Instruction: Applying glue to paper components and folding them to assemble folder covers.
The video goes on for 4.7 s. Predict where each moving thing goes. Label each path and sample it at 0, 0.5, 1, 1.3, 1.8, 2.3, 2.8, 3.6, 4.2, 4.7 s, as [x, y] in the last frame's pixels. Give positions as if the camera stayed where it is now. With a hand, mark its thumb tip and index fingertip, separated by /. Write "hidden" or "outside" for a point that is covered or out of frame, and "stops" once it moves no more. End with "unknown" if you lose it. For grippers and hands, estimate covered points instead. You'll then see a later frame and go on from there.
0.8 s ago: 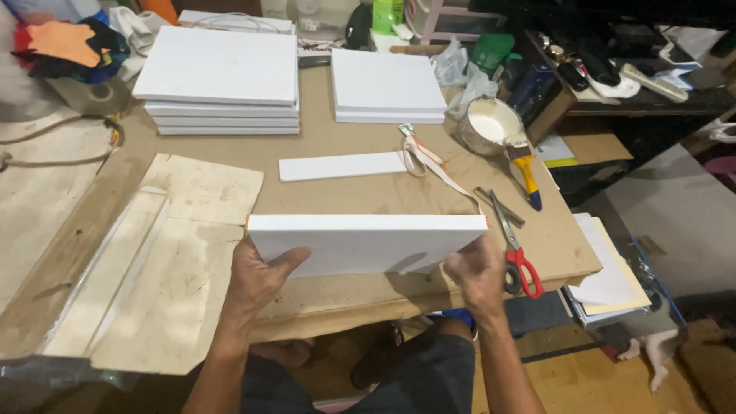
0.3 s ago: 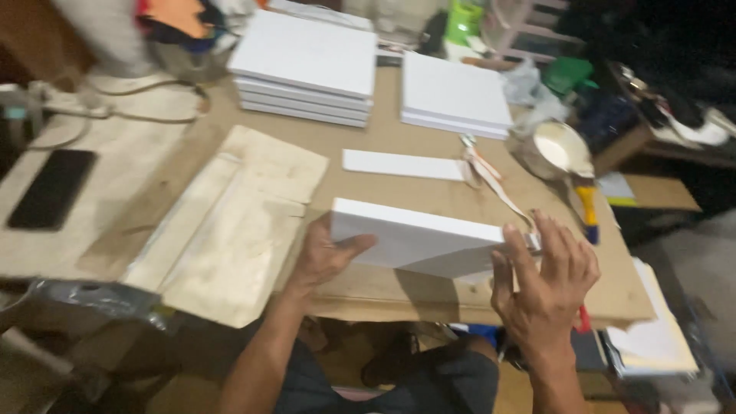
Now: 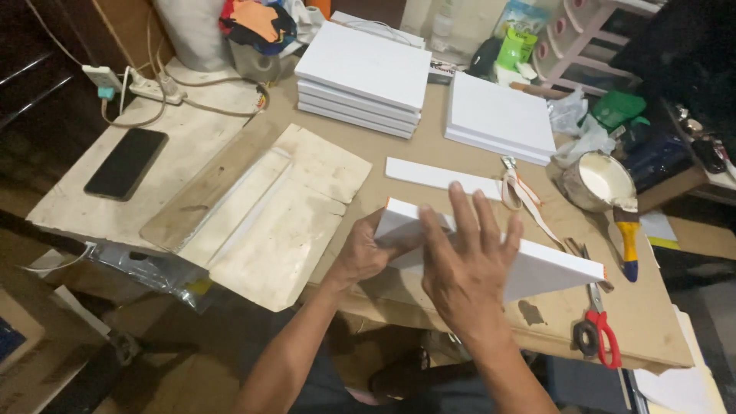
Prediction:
white bound paper block with orange spine ends: [495, 255] [468, 256] [447, 248] [457, 252] [465, 291] [466, 297] [531, 342] [532, 353] outside [447, 410]
left hand: [415, 244]/[414, 220] [413, 243]/[405, 228] [406, 233]/[404, 219] [409, 224]/[410, 208] [413, 203]/[428, 212] [420, 215]/[441, 221] [563, 337]/[569, 293] [582, 363]/[584, 252] [477, 326]/[480, 291] [428, 330]/[443, 311]
right hand: [431, 226]/[429, 203] [581, 292]/[622, 269] [497, 288]/[514, 261] [517, 284]/[519, 269] [559, 310]/[583, 237] [538, 308]/[562, 237] [557, 319]/[513, 296] [531, 336]/[499, 320] [491, 372]/[472, 315] [454, 380]/[439, 321]

